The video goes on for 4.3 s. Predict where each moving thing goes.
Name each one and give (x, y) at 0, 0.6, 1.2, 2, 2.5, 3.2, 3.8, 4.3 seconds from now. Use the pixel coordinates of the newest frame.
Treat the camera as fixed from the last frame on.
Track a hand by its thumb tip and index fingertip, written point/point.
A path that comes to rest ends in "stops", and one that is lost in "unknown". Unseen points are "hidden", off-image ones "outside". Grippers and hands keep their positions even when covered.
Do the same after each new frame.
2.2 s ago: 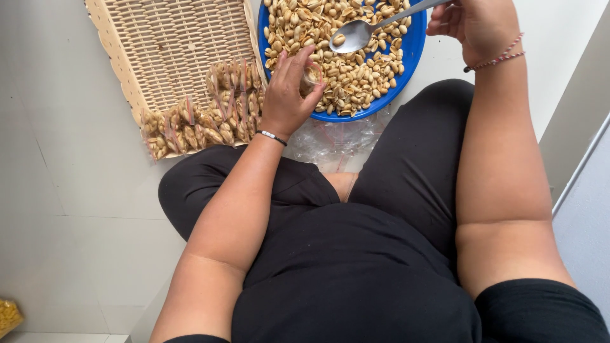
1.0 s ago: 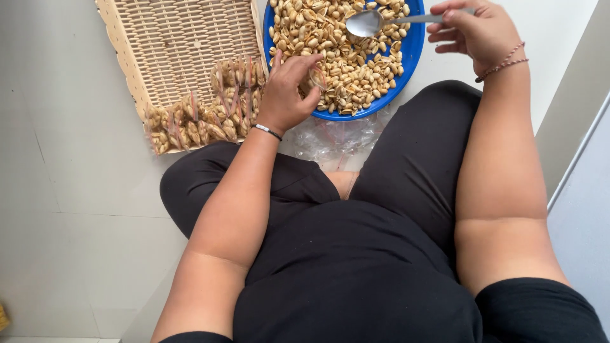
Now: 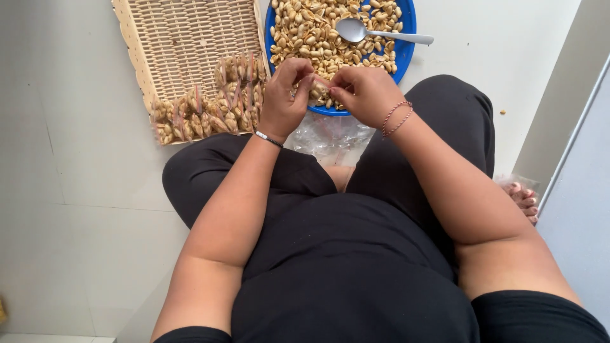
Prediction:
small clear zip bag: (320, 90) (316, 94) (313, 99) (314, 93) (315, 83) (308, 82) (211, 47) (207, 70)
left hand: (310, 80)/(311, 71) (310, 89)/(313, 84) (309, 93)/(308, 87) (310, 92)/(311, 80) (309, 96)/(309, 84) (298, 100)/(300, 60) (221, 51)/(207, 36) (218, 58)/(197, 59)
right hand: (336, 94)/(337, 90) (326, 90)/(328, 88) (319, 89)/(323, 87) (328, 83)/(331, 80) (321, 97)/(316, 80) (328, 82)/(319, 51) (332, 71)/(331, 59) (331, 105)/(329, 102)

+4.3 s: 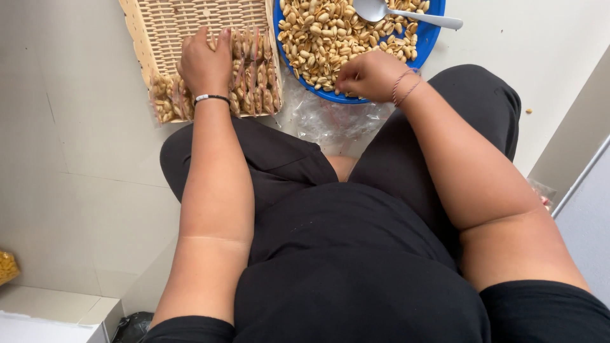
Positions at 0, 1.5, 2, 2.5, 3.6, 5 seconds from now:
small clear zip bag: (214, 42) (224, 50) stops
small clear zip bag: hidden (320, 52) (319, 71) (319, 66) (315, 68) (313, 59)
left hand: (226, 30)/(204, 30) (318, 68)/(321, 68) (315, 77)/(316, 85) (330, 84)/(323, 35) (330, 83)/(326, 38) (332, 72)/(326, 43)
right hand: (344, 87)/(341, 84) (330, 77)/(334, 73) (336, 64)/(332, 67) (333, 73)/(330, 68) (332, 72)/(327, 62) (409, 12)/(417, 1)

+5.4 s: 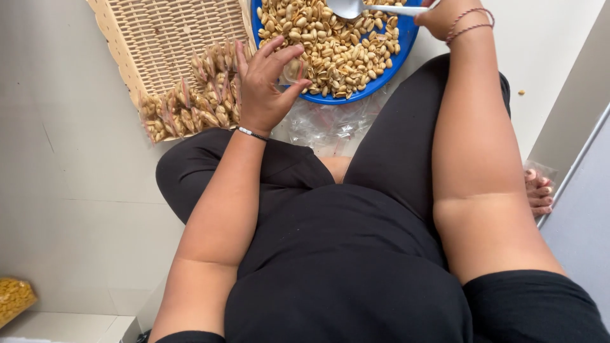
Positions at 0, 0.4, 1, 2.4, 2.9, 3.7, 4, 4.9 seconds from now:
metal spoon: (381, 9) outside outside (357, 13) (342, 28) (349, 39) (340, 45) (319, 63)
small clear zip bag: (292, 70) (292, 66) (289, 59) (289, 53) (293, 56) (298, 55) (298, 56) (296, 63)
left hand: (311, 80)/(303, 53) (309, 72)/(302, 44) (307, 68)/(293, 39) (305, 56)/(287, 34) (307, 64)/(290, 37) (319, 65)/(299, 34) (318, 63)/(299, 35) (321, 65)/(304, 34)
right hand: (418, 21)/(424, 12) outside outside outside outside/(349, 16) (354, 22)/(356, 28) (346, 35)/(349, 35) (323, 64)/(326, 62)

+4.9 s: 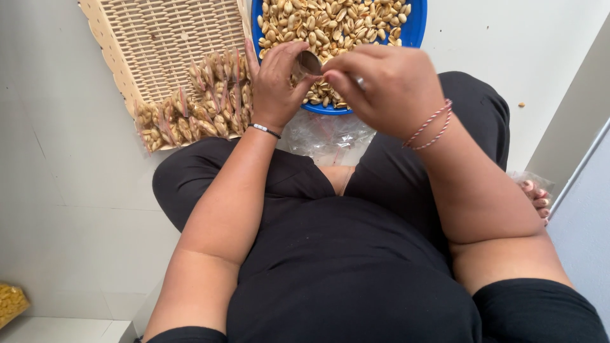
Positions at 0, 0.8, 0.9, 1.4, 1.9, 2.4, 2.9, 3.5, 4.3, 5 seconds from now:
metal spoon: (326, 71) (389, 35) (389, 31) (379, 26) (369, 31) (343, 50) (352, 53) (349, 55) (336, 62) (362, 35)
right hand: (329, 72)/(332, 70) (416, 4)/(402, 20) outside/(406, 15) outside/(401, 9) outside (368, 24)/(365, 34) (381, 26)/(380, 34) (374, 30)/(377, 38) (358, 46)/(358, 47) outside/(399, 8)

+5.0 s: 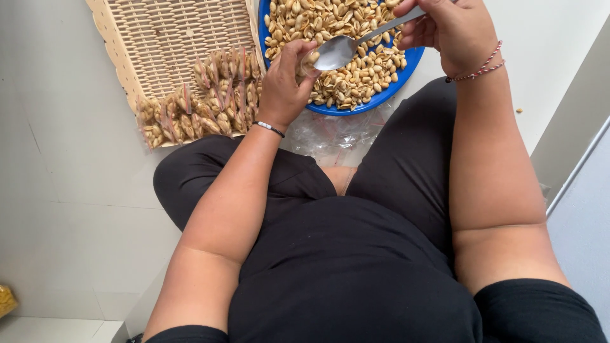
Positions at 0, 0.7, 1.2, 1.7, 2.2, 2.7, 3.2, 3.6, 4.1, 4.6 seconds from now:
metal spoon: (374, 33) (398, 22) (385, 23) (357, 38) (373, 34) (394, 32) (385, 26) stops
small clear zip bag: (308, 64) (304, 65) (303, 63) (305, 65) (306, 64) (303, 67) (299, 73) (314, 73) (312, 77) (315, 78)
left hand: (315, 72)/(307, 44) (312, 71)/(304, 46) (311, 73)/(301, 43) (313, 73)/(307, 44) (314, 73)/(305, 43) (311, 76)/(299, 58) (300, 71)/(294, 37) (322, 88)/(317, 64) (315, 79)/(321, 65) (312, 74)/(321, 71)
right hand: outside/(404, 10) (418, 2)/(408, 11) outside/(409, 4) (404, 5)/(392, 12) outside/(406, 11) (421, 11)/(425, 16) (382, 23)/outside (331, 68)/(333, 63) (325, 77)/(314, 68) (322, 77)/(320, 71)

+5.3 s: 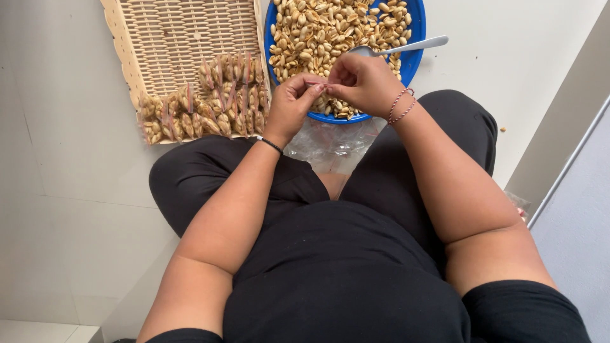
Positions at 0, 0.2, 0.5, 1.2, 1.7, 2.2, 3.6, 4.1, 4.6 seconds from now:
small clear zip bag: (322, 94) (322, 93) (323, 92) (324, 93) (327, 98) (320, 90) (199, 77) (221, 79) (221, 79)
left hand: (319, 88)/(326, 85) (320, 90)/(321, 82) (320, 89)/(319, 79) (320, 86)/(322, 82) (323, 91)/(323, 85) (315, 96)/(314, 83) (207, 45)/(196, 48) (240, 60)/(233, 52) (295, 126)/(297, 123)
right hand: (329, 92)/(335, 85) (330, 91)/(337, 89) (335, 89)/(338, 88) (331, 86)/(334, 83) (334, 86)/(340, 84) (327, 105)/(331, 92) (316, 124)/(319, 126) (323, 127)/(322, 126) (313, 123)/(312, 118)

